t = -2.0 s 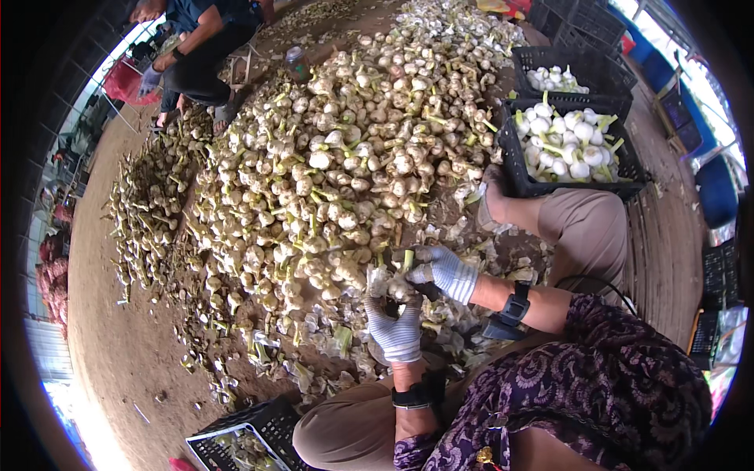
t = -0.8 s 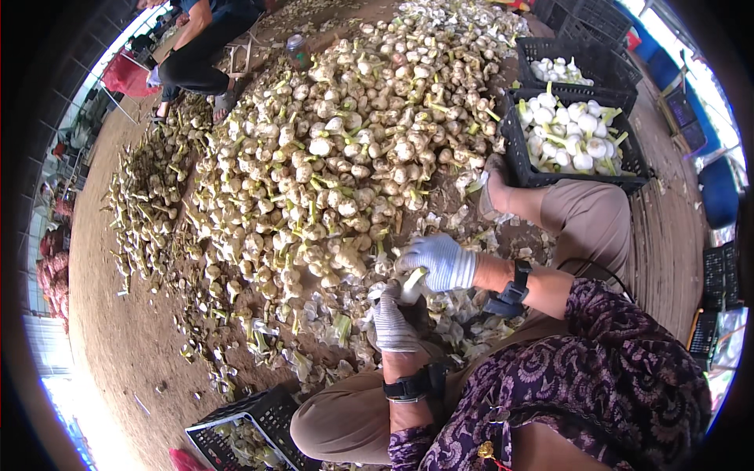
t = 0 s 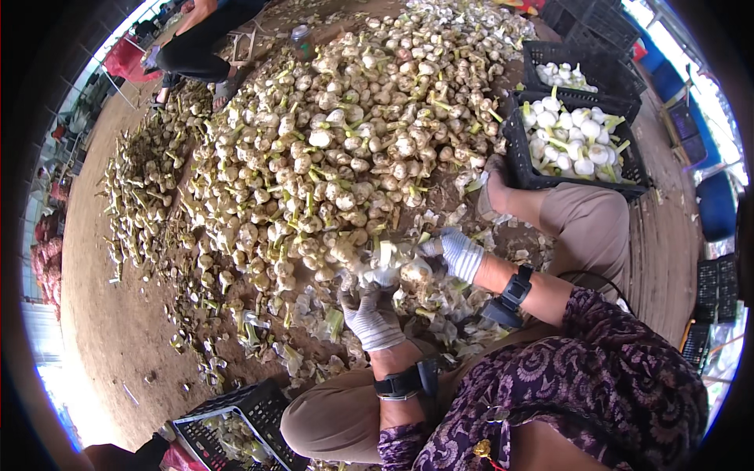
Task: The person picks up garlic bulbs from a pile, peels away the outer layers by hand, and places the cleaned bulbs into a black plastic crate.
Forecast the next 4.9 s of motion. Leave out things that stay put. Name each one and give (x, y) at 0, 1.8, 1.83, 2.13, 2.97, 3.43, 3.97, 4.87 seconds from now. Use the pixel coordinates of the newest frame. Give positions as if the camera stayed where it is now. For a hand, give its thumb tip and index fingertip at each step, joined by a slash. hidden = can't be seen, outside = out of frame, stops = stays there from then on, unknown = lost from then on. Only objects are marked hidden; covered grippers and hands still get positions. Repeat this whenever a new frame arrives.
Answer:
garlic bulb with green stem: (415, 270) (388, 253) (388, 254) (409, 267) (409, 268) (396, 238) (372, 257) (352, 313)
left hand: (379, 286)/(356, 275) (394, 283)/(396, 284) (389, 283)/(392, 284) (402, 271)/(406, 266) (398, 274)/(401, 271) (394, 298)/(395, 286) (374, 277)/(379, 276) (323, 305)/(331, 294)
right hand: (419, 248)/(413, 249) (412, 252)/(398, 244) (411, 253)/(395, 245) (417, 271)/(409, 262) (422, 278)/(412, 269) (411, 222)/(394, 225) (385, 236)/(382, 234) (381, 267)/(375, 245)

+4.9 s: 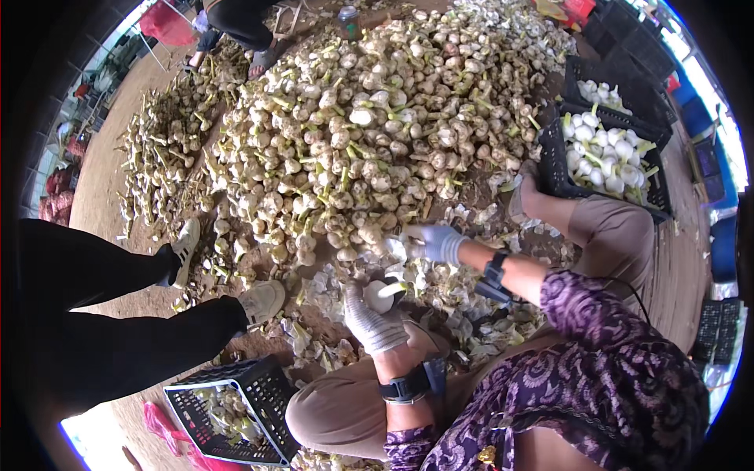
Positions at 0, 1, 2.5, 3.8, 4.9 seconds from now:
garlic bulb with green stem: (379, 296) (384, 306) (426, 306) (429, 306) (424, 298)
garlic bulb with green stem: hidden (375, 246) (416, 266) (426, 272) (434, 257)
left hand: (350, 282)/(359, 273) (369, 289)/(362, 284) (430, 270)/(413, 256) (416, 277)/(414, 262) (409, 278)/(405, 264)
right hand: (409, 254)/(405, 231) (387, 251)/(375, 237) (429, 253)/(422, 236) (445, 259)/(430, 246) (442, 227)/(434, 230)

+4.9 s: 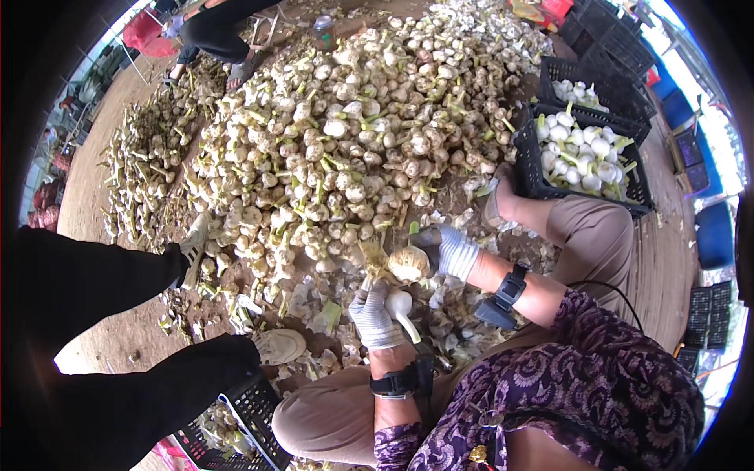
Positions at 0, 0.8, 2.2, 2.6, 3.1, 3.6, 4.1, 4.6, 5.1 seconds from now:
garlic bulb with green stem: (408, 264) (423, 226) hidden hidden hidden hidden hidden hidden hidden
garlic bulb with thick green stem: hidden hidden (352, 195) (383, 215) (379, 272) (386, 274) (377, 268) (384, 274) (410, 271)
left hand: (383, 286)/(379, 272) (373, 276)/(371, 269) (403, 282)/(398, 270) (397, 283)/(396, 275) (388, 276)/(364, 259) (411, 277)/(372, 260) (386, 275)/(368, 260) (362, 279)/(383, 266) (369, 284)/(347, 271)
right hand: (414, 233)/(407, 237) (444, 205)/(437, 209) (372, 192)/(356, 180) (393, 223)/(384, 206) (407, 254)/(399, 242) (399, 257)/(390, 229) (400, 262)/(388, 240) (409, 254)/(400, 233) (419, 247)/(413, 243)

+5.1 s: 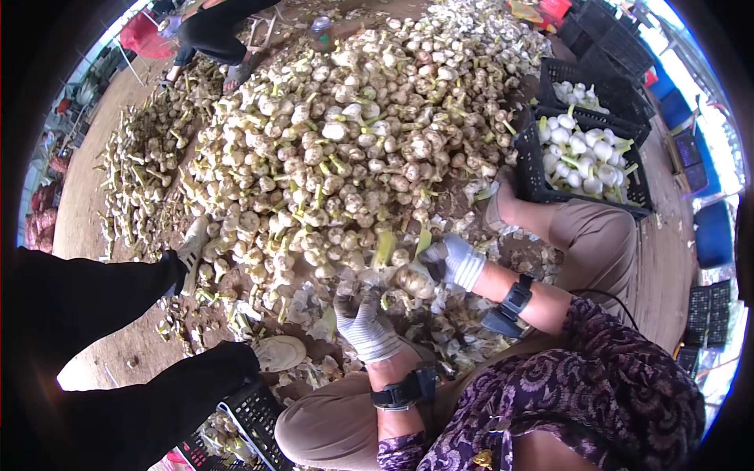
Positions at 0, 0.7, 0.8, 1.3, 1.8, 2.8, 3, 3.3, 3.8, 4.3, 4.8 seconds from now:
garlic bulb with thick green stem: (413, 279) (423, 277) (426, 273) (412, 257) (403, 268) (413, 257) (410, 267) (429, 241) hidden hidden hidden
garlic bulb with slender green stem: (401, 257) (401, 257) (401, 257) (401, 257) (401, 257) (401, 257) (401, 257) (401, 257) (401, 257) (394, 286) (398, 285)
left hand: (372, 293)/(350, 280) (397, 287)/(401, 280) (421, 297)/(426, 293) (408, 286)/(398, 272) (391, 293)/(394, 281) (419, 287)/(392, 269) (406, 291)/(401, 285) (450, 315)/(454, 313) (452, 321)/(441, 313) (402, 291)/(374, 273) (419, 289)/(387, 274)
right hand: (423, 255)/(417, 251) (426, 249)/(422, 248) (425, 245)/(422, 244) (425, 248)/(421, 239) (419, 267)/(409, 256) (431, 240)/(420, 244) (424, 242)/(412, 251) (443, 216)/(428, 222) (434, 239)/(427, 233) (407, 268)/(395, 253) (402, 272)/(391, 243)

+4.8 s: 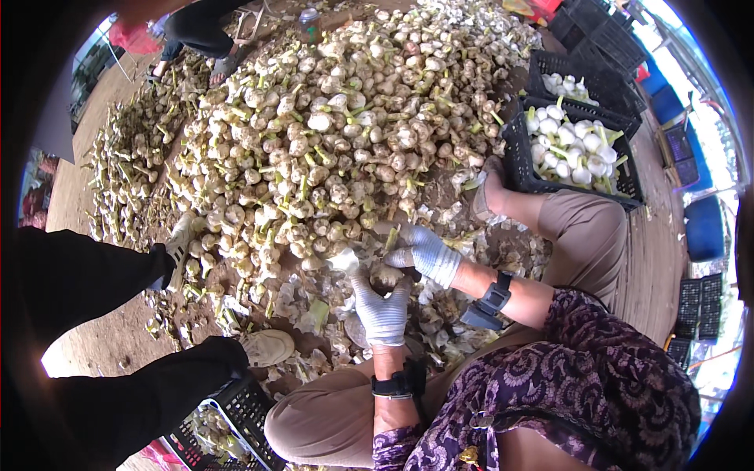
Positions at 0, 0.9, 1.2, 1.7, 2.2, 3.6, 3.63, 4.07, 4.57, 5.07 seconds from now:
garlic bulb with slender green stem: (385, 276) (386, 277) (384, 277) (377, 281) (378, 271) (411, 233) (408, 234) (343, 306) (377, 322) (400, 307)
garlic bulb with green stem: hidden hidden hidden hidden hidden hidden hidden hidden (370, 274) (387, 270)
left hand: (406, 279)/(373, 264) (404, 282)/(378, 266) (367, 283)/(373, 269) (365, 277)/(371, 271) (367, 274)/(370, 264) (420, 309)/(407, 300) (418, 306)/(402, 294) (315, 293)/(327, 285) (375, 294)/(353, 280) (404, 277)/(376, 261)
right hand: (389, 262)/(377, 233) (394, 266)/(376, 228) (397, 276)/(376, 238) (406, 274)/(386, 265) (404, 249)/(396, 247) (426, 212)/(418, 217) (424, 214)/(416, 219) (395, 251)/(387, 242) (374, 250)/(376, 249) (388, 254)/(383, 240)

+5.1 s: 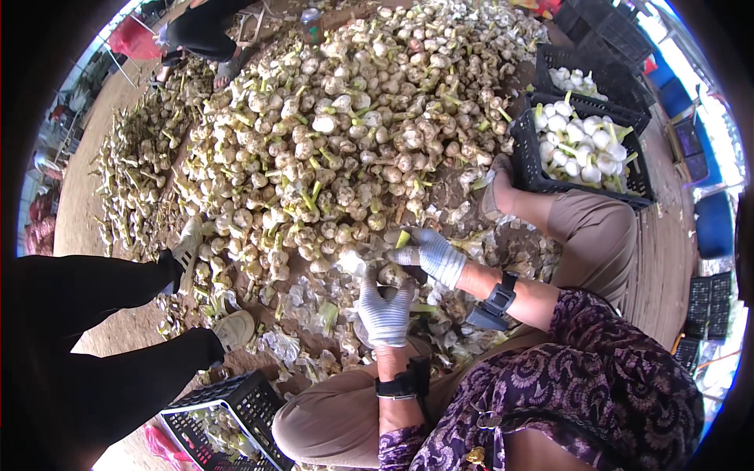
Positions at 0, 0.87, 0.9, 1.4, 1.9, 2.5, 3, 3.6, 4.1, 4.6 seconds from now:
garlic bulb with slender green stem: (406, 309) (405, 310) (402, 313) (398, 320) (403, 307) (388, 313) (404, 330) (407, 300) stops
garlic bulb with green stem: (392, 273) (392, 279) (392, 279) (402, 290) (410, 268) (425, 251) (429, 247) (407, 261) (406, 261) (411, 253)
left hand: (409, 280)/(381, 264) (395, 284)/(379, 270) (398, 284)/(378, 270) (372, 309)/(396, 285) (392, 281)/(387, 275) (380, 289)/(378, 277) (406, 305)/(413, 299) (398, 265)/(389, 261) (400, 276)/(401, 272) (395, 266)/(396, 264)
right hand: (393, 258)/(388, 242) (414, 268)/(399, 257) (416, 269)/(402, 261) (419, 271)/(396, 253) (419, 253)/(406, 240) (431, 226)/(423, 227) (438, 226)/(434, 225) (429, 265)/(418, 261) (426, 265)/(415, 259) (428, 251)/(422, 242)

